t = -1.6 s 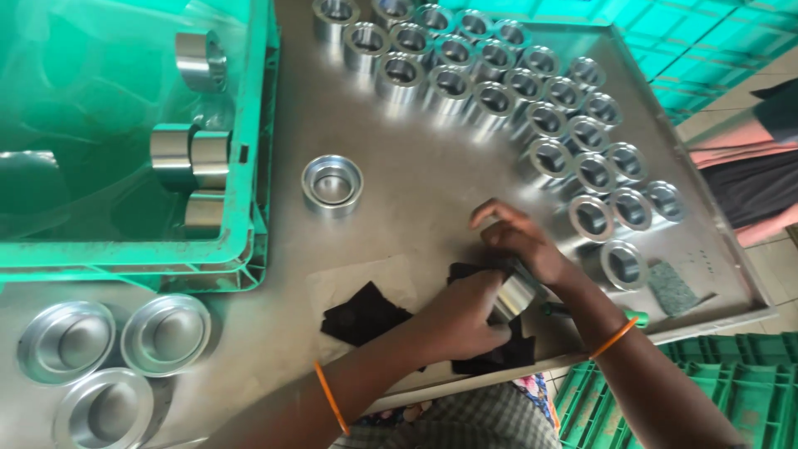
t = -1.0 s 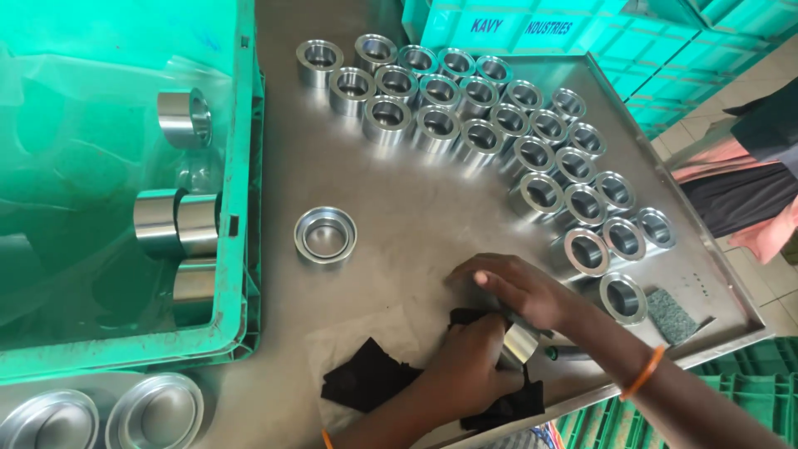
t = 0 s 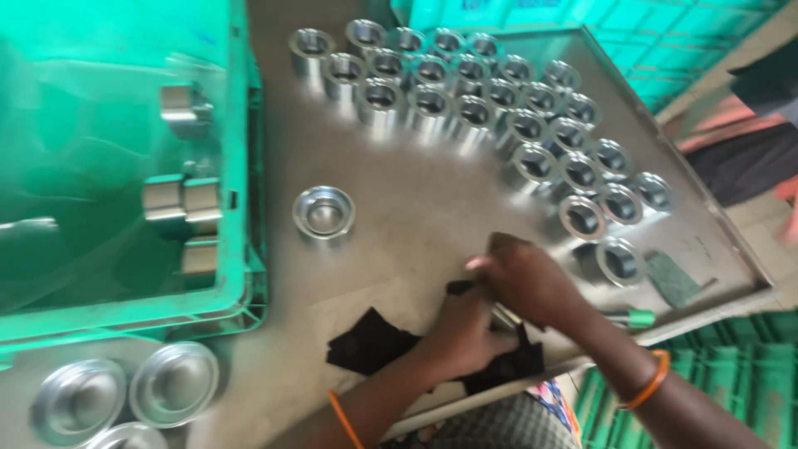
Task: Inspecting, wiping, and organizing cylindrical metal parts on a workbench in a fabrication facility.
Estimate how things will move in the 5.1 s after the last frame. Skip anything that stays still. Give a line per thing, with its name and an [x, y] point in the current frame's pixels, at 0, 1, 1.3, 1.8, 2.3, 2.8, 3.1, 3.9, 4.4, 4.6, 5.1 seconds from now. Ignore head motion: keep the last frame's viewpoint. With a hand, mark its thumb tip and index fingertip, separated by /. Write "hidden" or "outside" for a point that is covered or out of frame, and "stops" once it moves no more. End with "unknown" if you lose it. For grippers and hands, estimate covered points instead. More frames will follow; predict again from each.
shiny steel ring: [505, 317] [529, 305] [516, 309] [508, 316] [504, 317] [513, 308] [499, 321] [507, 331] [512, 337] [511, 332] [507, 320]
left hand: [513, 342]/[507, 300] [524, 341]/[520, 301] [519, 341]/[515, 300] [515, 343]/[511, 302] [514, 340]/[511, 301] [517, 341]/[511, 290] [515, 342]/[513, 299] [511, 347]/[505, 302] [518, 368]/[518, 318] [514, 361]/[531, 308] [527, 351]/[514, 299]
right hand: [474, 273]/[481, 278] [507, 241]/[492, 258] [494, 260]/[490, 264] [486, 263]/[466, 250] [463, 286]/[462, 266] [491, 248]/[483, 267] [466, 290]/[470, 277] [455, 311]/[443, 257] [524, 344]/[482, 255] [478, 392]/[447, 288] [531, 368]/[474, 263]

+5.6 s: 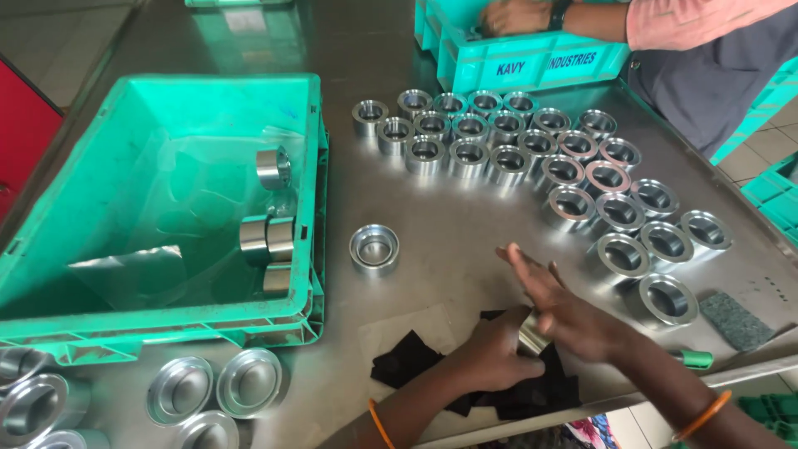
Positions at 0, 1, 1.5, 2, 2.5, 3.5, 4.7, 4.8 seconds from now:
shiny steel ring: [532, 334] hidden hidden [519, 268] [490, 234] [488, 232] [463, 258] [454, 252]
left hand: [541, 366]/[531, 336] [546, 371]/[554, 323] [536, 359]/[543, 319] [528, 308]/[529, 278] [497, 273]/[493, 248] [486, 261]/[483, 247] [477, 285]/[462, 217] [467, 277]/[458, 220]
right hand: [547, 331]/[512, 249] [509, 387]/[466, 292] [516, 364]/[469, 282] [534, 276]/[523, 250] [476, 250]/[461, 223] [491, 242]/[475, 209] [541, 194]/[549, 188] [544, 219]/[551, 192]

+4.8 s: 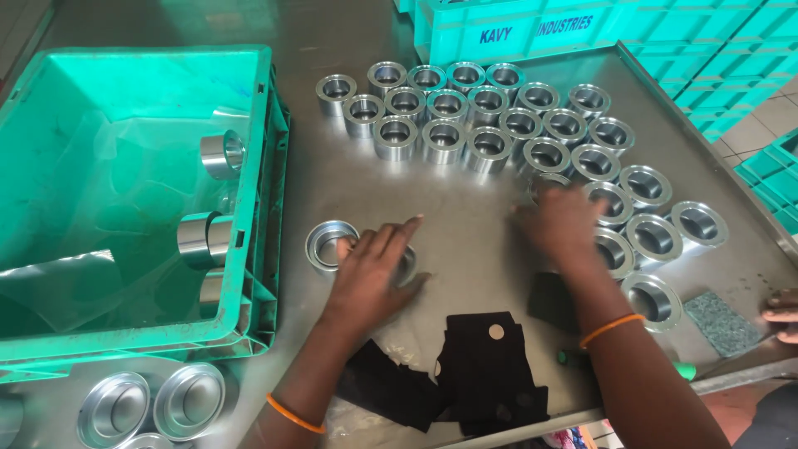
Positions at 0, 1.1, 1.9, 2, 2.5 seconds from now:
shiny steel ring: [399, 263] [365, 224] stops
shiny steel ring: [551, 192] [449, 251] [450, 253] [449, 256] [414, 239]
left hand: [423, 283]/[414, 219] [459, 292]/[456, 259] [457, 288]/[455, 258] [462, 294]/[456, 260] [369, 236]/[406, 233]
right hand: [518, 210]/[528, 180] [445, 261]/[430, 228] [442, 277]/[424, 265] [441, 264]/[434, 216] [439, 251]/[427, 228]

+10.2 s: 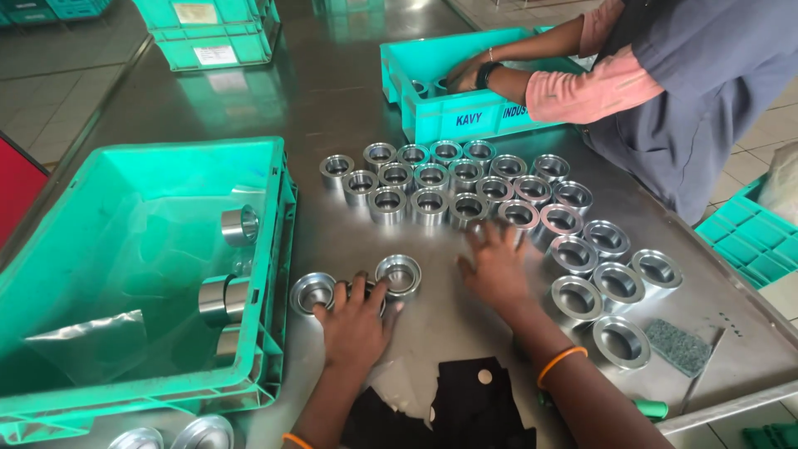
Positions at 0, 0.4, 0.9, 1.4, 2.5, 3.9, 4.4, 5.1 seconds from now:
shiny steel ring: [365, 294] [365, 294] [365, 294] [366, 315] [211, 188] [214, 205] [255, 230] [262, 234]
shiny steel ring: [314, 294] [314, 294] [308, 302] [341, 298] [206, 172] [208, 207] [244, 235] [249, 238]
shiny steel ring: [398, 276] [398, 276] [398, 276] [403, 289] [416, 299] hidden hidden [299, 229]
left hand: [398, 310]/[385, 284] [393, 304]/[376, 279] [355, 339]/[315, 306] [362, 319]/[348, 293] [238, 189]/[230, 189] [231, 212]/[229, 206] [256, 225]/[250, 228] [254, 222]/[244, 230]
right hand: [459, 261]/[468, 232] [479, 261]/[493, 239] [397, 326]/[387, 286] [404, 322]/[403, 303] [418, 332]/[412, 306] unknown

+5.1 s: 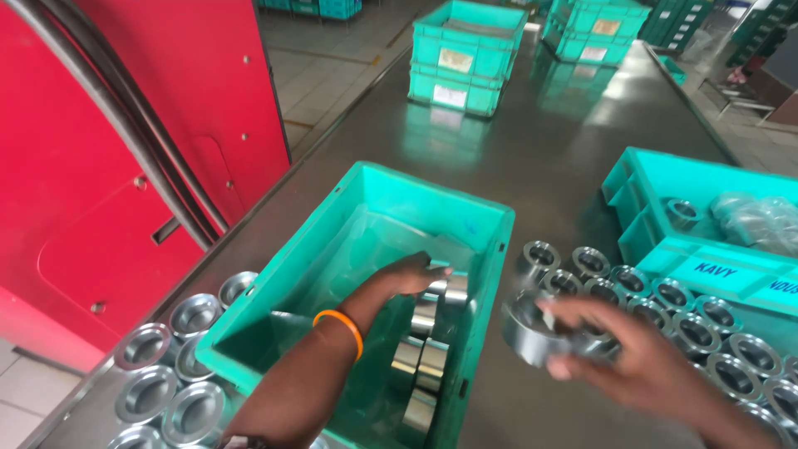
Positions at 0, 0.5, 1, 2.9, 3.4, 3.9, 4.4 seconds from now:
shiny steel ring: [456, 288] [448, 274] [454, 281] [477, 267] stops
shiny steel ring: [438, 283] [438, 278] [438, 274] [456, 260] stops
shiny steel ring: [539, 329] [449, 321] [457, 300] stops
shiny steel ring: hidden hidden hidden [672, 380] [682, 433] [603, 441] [635, 445]
left hand: [452, 273]/[428, 268] [447, 276]/[439, 283] [457, 275]/[425, 259] unknown
right hand: [556, 371]/[546, 315] [445, 331]/[435, 330] [588, 316]/[574, 290] [643, 388]/[641, 371] [640, 444]/[646, 397] [622, 441]/[609, 409] outside/[611, 409]

